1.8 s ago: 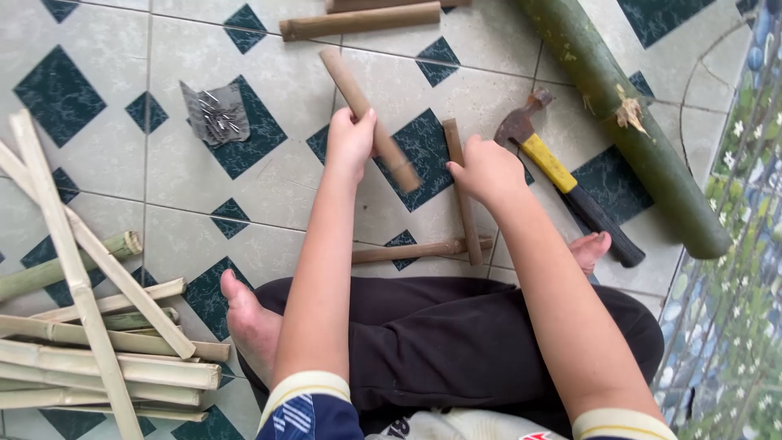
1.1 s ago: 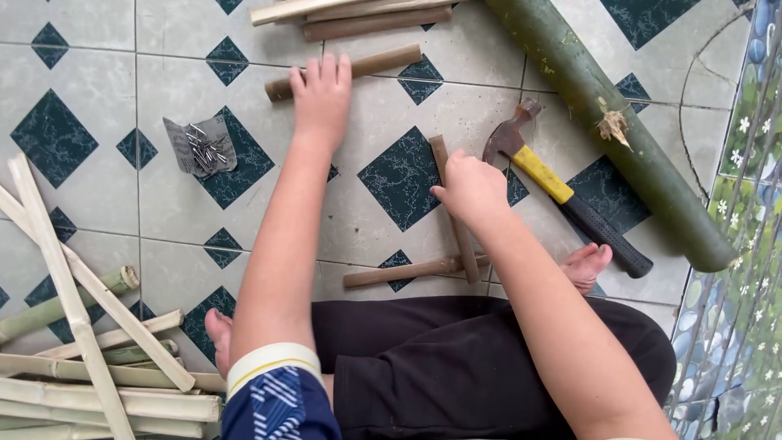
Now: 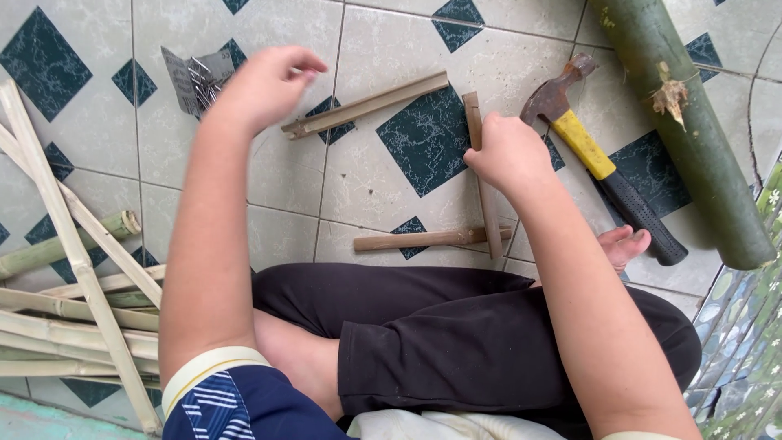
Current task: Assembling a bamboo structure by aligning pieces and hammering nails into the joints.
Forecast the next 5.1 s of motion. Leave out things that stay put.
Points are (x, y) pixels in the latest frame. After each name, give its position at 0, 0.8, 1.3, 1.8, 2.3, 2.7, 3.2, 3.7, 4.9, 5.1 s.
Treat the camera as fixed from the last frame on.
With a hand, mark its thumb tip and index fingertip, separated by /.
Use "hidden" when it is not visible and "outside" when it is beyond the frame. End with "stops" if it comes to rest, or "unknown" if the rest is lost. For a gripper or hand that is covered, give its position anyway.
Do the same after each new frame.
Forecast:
split bamboo strip with a nail in one end: (367, 105) (363, 93) (346, 109) (394, 110) (368, 121) (365, 147) (349, 150) (371, 154) (389, 111) (364, 133)
left hand: (311, 74)/(328, 74) (299, 113)/(298, 108) (280, 104)/(277, 96) (327, 170)/(323, 141) (214, 173)/(207, 150) (124, 204)/(109, 186) (116, 213)/(103, 200) (120, 212)/(109, 201) (147, 158)/(136, 139) (198, 120)/(236, 76)
right hand: (474, 154)/(493, 148) (472, 140)/(504, 135) (395, 163)/(417, 85) (429, 128)/(422, 166) (392, 164)/(398, 194) (392, 163)/(418, 196) (387, 175)/(410, 210) (406, 166)/(422, 192) (424, 148)/(423, 183) (392, 168)/(419, 213)

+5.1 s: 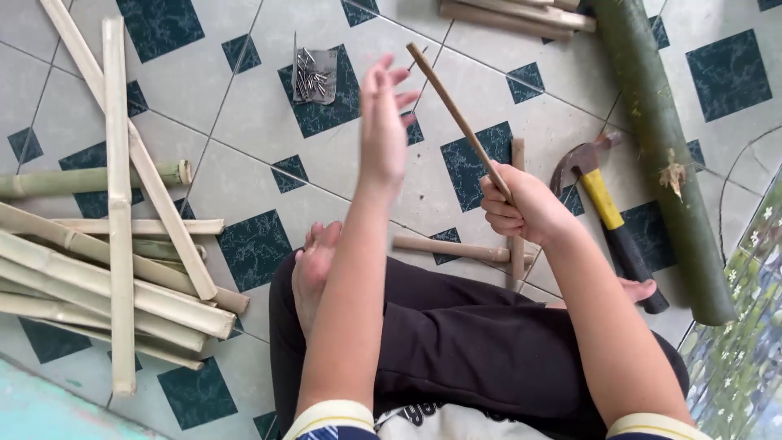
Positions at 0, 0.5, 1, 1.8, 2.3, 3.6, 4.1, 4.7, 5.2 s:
split bamboo strip with a nail in one end: (466, 131) (471, 143) (477, 149) (481, 160) (481, 163) (476, 132) (474, 132) (425, 167) (409, 166)
claw hammer with yellow and black handle: (610, 218) (610, 218) (610, 218) (610, 218) (610, 218) (610, 218) (610, 218) (613, 210) (617, 186)
left hand: (380, 72)/(396, 55) (456, 98)/(480, 84) (465, 118)/(499, 102) (474, 155)/(503, 139) (474, 163)/(501, 144) (481, 120)/(510, 169) (526, 130)/(511, 112) (440, 158)/(436, 136) (441, 155)/(420, 155)
right hand: (487, 161)/(504, 200) (477, 182)/(455, 200) (490, 180)/(464, 224) (496, 188)/(471, 213) (505, 200)/(482, 207) (478, 173)/(489, 166) (471, 175)/(499, 140) (583, 215)/(618, 211) (602, 172)/(614, 183)

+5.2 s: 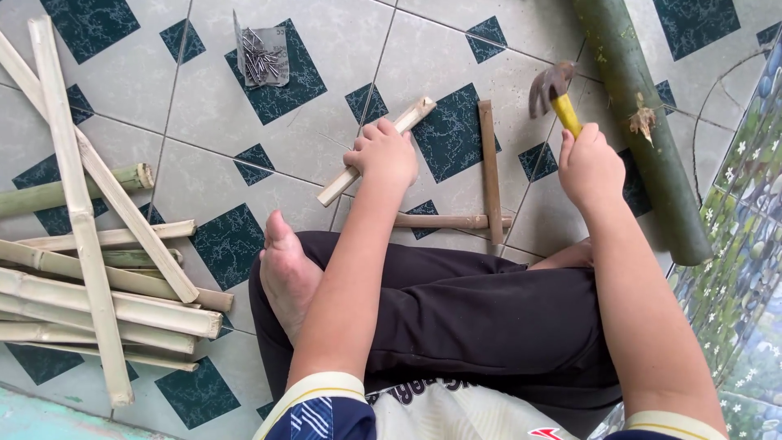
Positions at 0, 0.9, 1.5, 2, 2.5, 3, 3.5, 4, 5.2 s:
split bamboo strip with a nail in one end: (375, 150) (389, 102) (425, 104) (396, 101) (412, 99) (433, 109) (406, 104) (410, 106) (435, 130)
claw hammer with yellow and black handle: (582, 144) (532, 107) (518, 130) (531, 135) (553, 136) (542, 129) (568, 129) (579, 139) (549, 137)
left hand: (405, 135)/(385, 137) (385, 93)/(394, 111) (432, 101)/(442, 120) (393, 99)/(397, 108) (409, 96)/(411, 98) (434, 110)/(426, 103) (409, 105)/(398, 99) (409, 100)/(408, 97) (436, 117)/(442, 128)
right hand: (565, 133)/(579, 142) (544, 99)/(512, 137) (492, 120)/(503, 151) (511, 130)/(513, 160) (535, 137)/(521, 151) (502, 116)/(508, 143) (539, 119)/(529, 150) (555, 134)/(537, 157) (507, 122)/(505, 154)

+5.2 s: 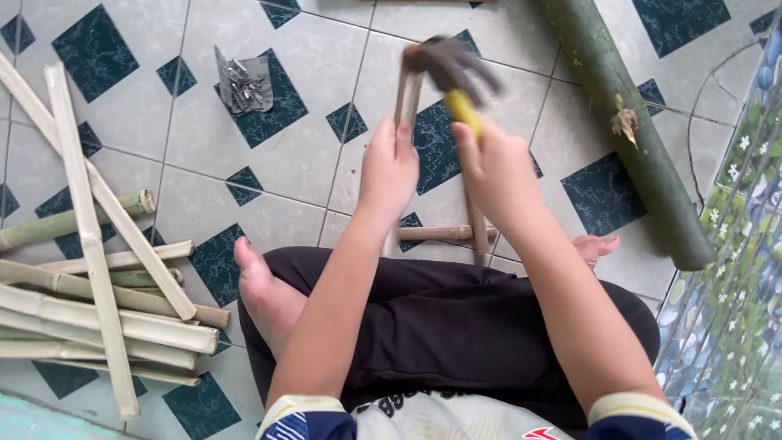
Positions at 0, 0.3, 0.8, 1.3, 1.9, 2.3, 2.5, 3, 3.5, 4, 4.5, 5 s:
split bamboo strip with a nail in one end: (401, 137) (376, 137) (395, 146) (373, 141) (396, 130) (392, 139) (368, 136) (384, 138) (370, 118) (374, 111) (390, 145) (384, 162)
claw hammer with yellow and black handle: (479, 141) (512, 129) (479, 143) (494, 135) (486, 145) (481, 149) (498, 141) (516, 128) (555, 115) (552, 121) (601, 122) (576, 124)
left hand: (398, 124)/(410, 134) (371, 126)/(382, 122) (391, 132)/(403, 134) (373, 136)/(377, 135) (392, 122)/(399, 117) (386, 128)/(393, 122) (368, 134)/(373, 132) (381, 120)/(395, 140) (400, 107)/(370, 137) (405, 109)/(374, 136) (424, 152)/(403, 163) (426, 167)/(387, 161)
right hand: (461, 125)/(467, 157) (510, 119)/(492, 153) (459, 130)/(465, 160) (476, 125)/(482, 155) (469, 132)/(469, 157) (456, 134)/(459, 161) (484, 129)/(483, 162) (512, 100)/(497, 148) (546, 86)/(541, 132) (518, 88)/(534, 117) (542, 103)/(570, 106) (536, 104)/(561, 103)

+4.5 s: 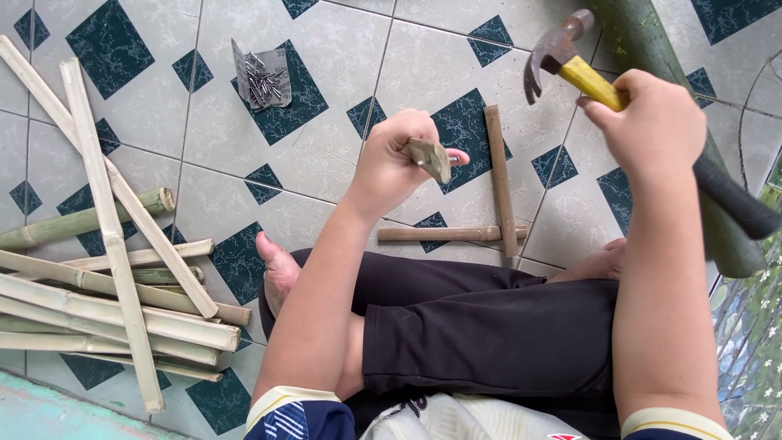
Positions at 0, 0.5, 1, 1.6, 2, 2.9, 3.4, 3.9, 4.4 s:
split bamboo strip with a nail in one end: (422, 153) (415, 172) (448, 137) (519, 167) (497, 159) (488, 152) (494, 164) (477, 157) (545, 118)
claw hammer with yellow and black handle: (648, 122) (616, 122) (601, 121) stops
left hand: (458, 160)/(436, 172) (462, 178)/(419, 170) (463, 154)/(453, 157) (517, 173)/(520, 200) (497, 167)/(489, 200) (487, 157)/(482, 191) (489, 164)/(490, 203) (470, 125)/(500, 166) (523, 176)/(499, 175)
right hand: (581, 100)/(611, 104) (571, 101)/(599, 100) (527, 130)/(491, 148) (567, 116)/(565, 132) (534, 111)/(542, 133) (523, 106)/(534, 133) (523, 128)/(538, 152) (497, 121)/(525, 96) (578, 78)/(540, 95)

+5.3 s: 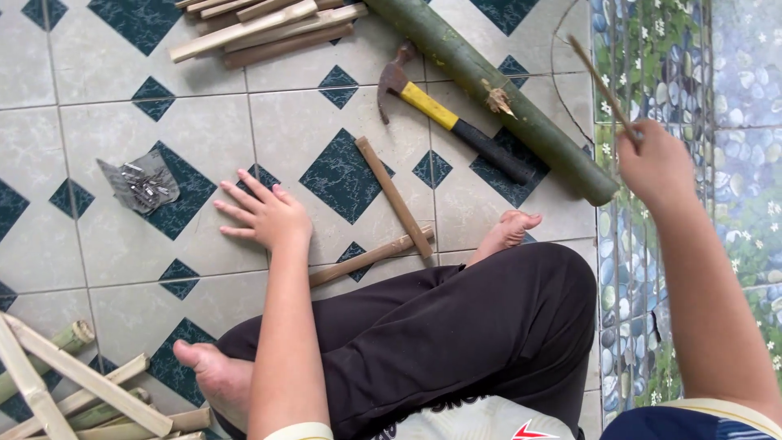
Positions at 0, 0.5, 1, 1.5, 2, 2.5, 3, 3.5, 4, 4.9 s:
split bamboo strip with a nail in one end: (617, 110) (670, 127) (712, 140) (631, 170) (545, 154) (328, 177) (270, 180) (304, 177) (329, 167) (314, 163)
left hand: (272, 190)/(236, 174) (270, 190)/(237, 172) (270, 188)/(238, 171) (271, 189)/(239, 172) (273, 187)/(239, 171) (265, 193)/(233, 179) (264, 177)/(263, 163) (305, 191)/(325, 179) (331, 182)/(332, 162) (299, 177)/(325, 160)
right hand: (620, 138)/(621, 137) (721, 117)/(723, 119) (676, 193)/(698, 169) (625, 193)/(622, 210) (562, 206)/(572, 203) (342, 199)/(346, 193) (312, 224)/(312, 208) (338, 132)/(341, 119) (364, 135)/(373, 133) (328, 187)/(327, 184)

